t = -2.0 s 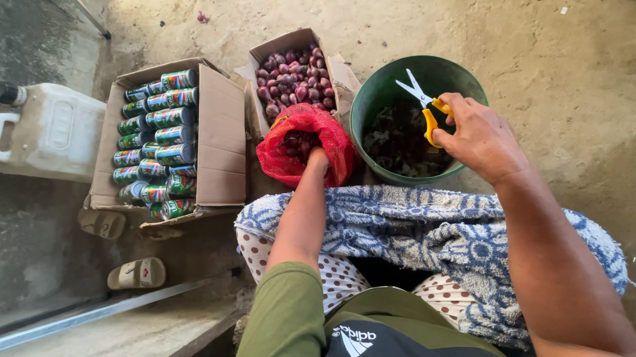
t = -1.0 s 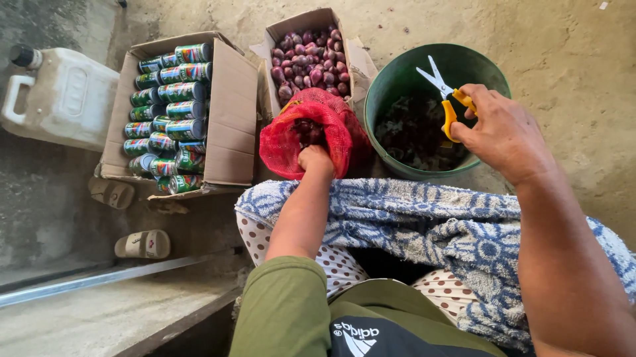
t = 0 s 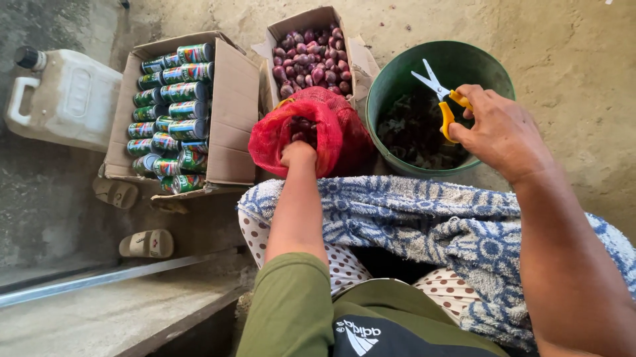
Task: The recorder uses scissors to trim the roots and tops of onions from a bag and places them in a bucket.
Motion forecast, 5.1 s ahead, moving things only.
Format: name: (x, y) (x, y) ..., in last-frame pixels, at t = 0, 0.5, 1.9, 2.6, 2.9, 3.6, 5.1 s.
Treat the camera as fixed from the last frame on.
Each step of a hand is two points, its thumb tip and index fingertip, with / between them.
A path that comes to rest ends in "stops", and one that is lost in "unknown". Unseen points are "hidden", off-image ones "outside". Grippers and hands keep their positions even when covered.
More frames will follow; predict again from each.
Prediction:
yellow-handled scissors: (443, 95) (439, 102) (438, 105) stops
red mesh bag of onions: (310, 132) (313, 133) (313, 129) (308, 132) (307, 131) (315, 130) (323, 129)
left hand: (304, 148)/(294, 146) (307, 138)/(296, 139) (307, 137)/(303, 143) (309, 138)/(306, 144) (311, 136)/(308, 142) (333, 130)/(320, 131) (279, 79)/(309, 86)
right hand: (450, 128)/(461, 88) (448, 135)/(455, 99) stops

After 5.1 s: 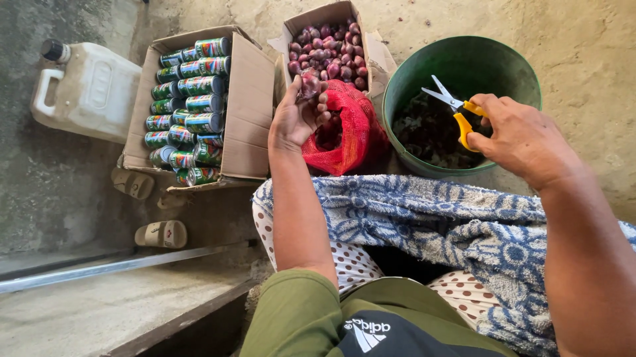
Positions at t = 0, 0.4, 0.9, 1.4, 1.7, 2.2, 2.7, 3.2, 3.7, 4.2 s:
yellow-handled scissors: (457, 106) (453, 107) (452, 106) (452, 112) (436, 111) (334, 142) (366, 137) (364, 128) (364, 145) (366, 134)
red mesh bag of onions: (341, 127) (341, 127) (330, 126) (329, 127) (332, 131) (336, 137) (340, 134) (339, 133) (345, 142) (342, 137)
left hand: (295, 76)/(325, 84) (322, 115)/(319, 122) (327, 125)/(320, 128) (325, 126)/(316, 133) (327, 125)/(319, 126) (337, 137)/(333, 127) (344, 154)/(337, 147) (362, 161)/(360, 161) (361, 191)/(359, 190) (360, 183)/(359, 180)
right hand: (468, 136)/(475, 102) (466, 138)/(472, 104) (465, 136)/(469, 104) (464, 141)/(469, 110) (446, 140)/(450, 108) (336, 162)/(337, 140) (365, 159)/(374, 136) (361, 148)/(371, 130) (364, 162)/(372, 144) (360, 152)/(369, 136)

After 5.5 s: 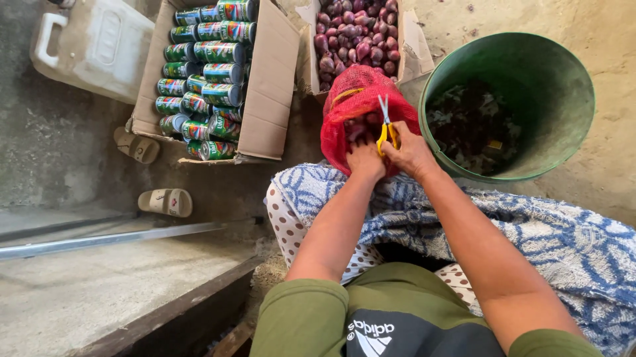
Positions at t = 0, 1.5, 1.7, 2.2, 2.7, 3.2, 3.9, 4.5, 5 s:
yellow-handled scissors: (387, 124) (404, 115) (406, 114) (408, 112) (423, 102) (488, 63) (524, 73) (511, 84) (530, 79)
left hand: (381, 157)/(368, 136) (397, 127)/(393, 123) (398, 127)/(399, 135) (394, 144)/(386, 142) (397, 138)/(389, 140) (399, 138)/(394, 137) (394, 138)/(387, 136) (370, 132)/(362, 126) (424, 82)/(433, 70)
right hand: (382, 145)/(391, 128) (395, 126)/(402, 114) (397, 124)/(404, 112) (399, 125)/(405, 112) (415, 117)/(418, 102) (470, 93)/(476, 72) (502, 97)/(503, 83) (490, 111)/(494, 94) (510, 109)/(516, 83)

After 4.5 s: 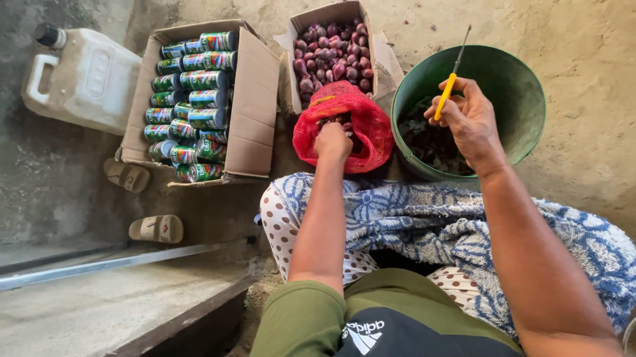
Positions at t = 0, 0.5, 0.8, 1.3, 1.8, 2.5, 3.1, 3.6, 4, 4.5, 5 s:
yellow-handled scissors: (453, 75) (467, 69) (464, 86) (451, 89) (446, 88) (444, 85) (462, 76) (475, 81) (488, 81) (498, 71) (513, 77)
blue and white patterned towel: (457, 222) (457, 222) (457, 222) (457, 222) (457, 222) (457, 222) (457, 222) (487, 244) (481, 235) (401, 191) (445, 218)
small red onion: hidden (387, 81) (426, 65) (434, 73) (427, 74) (426, 78) hidden hidden hidden hidden hidden
left hand: (348, 134)/(341, 130) (383, 79)/(390, 70) (420, 62)/(427, 53) (426, 71)/(431, 57) (423, 76)/(426, 61) (418, 67)/(432, 63) (422, 108)/(431, 114) (397, 181)/(397, 182) (363, 168)/(365, 166) (64, 168)/(84, 159) (283, 290)/(278, 297)
right hand: (440, 98)/(442, 86) (454, 94)/(458, 74) (451, 116)/(471, 85) (444, 122)/(464, 87) (443, 114)/(457, 85) (439, 115)/(458, 83) (460, 99)/(469, 73) (471, 103)/(481, 78) (483, 99)/(491, 69) (489, 92)/(496, 67) (499, 102)/(511, 77)

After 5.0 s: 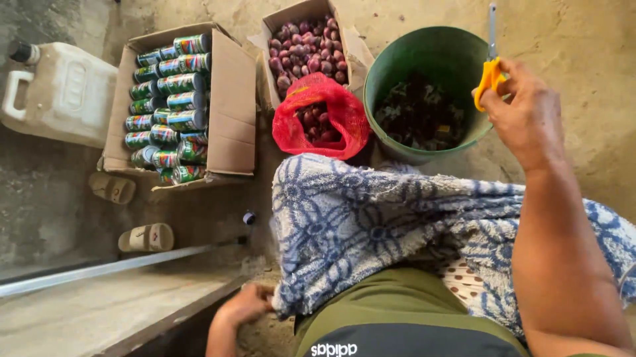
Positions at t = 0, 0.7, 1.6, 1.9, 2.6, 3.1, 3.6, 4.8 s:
yellow-handled scissors: (492, 63) (457, 68) (440, 79) (450, 75) (447, 80) (445, 81) (441, 77) (444, 74)
blue and white patterned towel: (437, 213) (454, 194) stops
left hand: (278, 304)/(273, 311) (418, 74)/(415, 65) (417, 76)/(412, 49) (421, 80)/(418, 52) (418, 76)/(417, 59) (418, 76)/(413, 60) (419, 77)/(410, 58) (424, 83)/(421, 69)
right hand: (480, 89)/(489, 63) (448, 102)/(467, 71) (443, 111)/(455, 76) (447, 106)/(461, 74) (443, 115)/(460, 78) (440, 115)/(458, 79) (436, 111)/(454, 78) (440, 106)/(458, 75)

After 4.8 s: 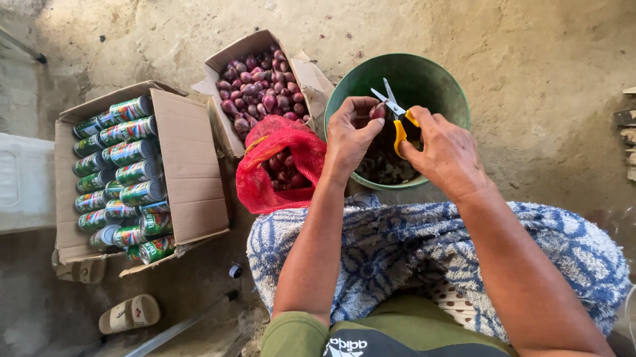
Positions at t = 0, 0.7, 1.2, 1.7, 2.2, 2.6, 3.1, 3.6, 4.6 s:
small red onion: (377, 113) (368, 112) (369, 108) (361, 101) (354, 109) (369, 104) (377, 108) (375, 104) (375, 102)
left hand: (380, 119)/(375, 104) (370, 110)/(374, 93) (377, 116)/(376, 86) (366, 109)/(365, 81) (342, 95)/(358, 80) (375, 113)/(379, 86) (381, 116)/(379, 93) (380, 111)/(375, 92) (374, 107)/(372, 91)
right hand: (401, 145)/(412, 111) (416, 152)/(423, 111) (418, 149)/(417, 113) (410, 152)/(416, 109) (411, 151)/(416, 112) (410, 153)/(415, 114) (411, 151)/(416, 112) (413, 149)/(418, 114) (407, 154)/(417, 111)

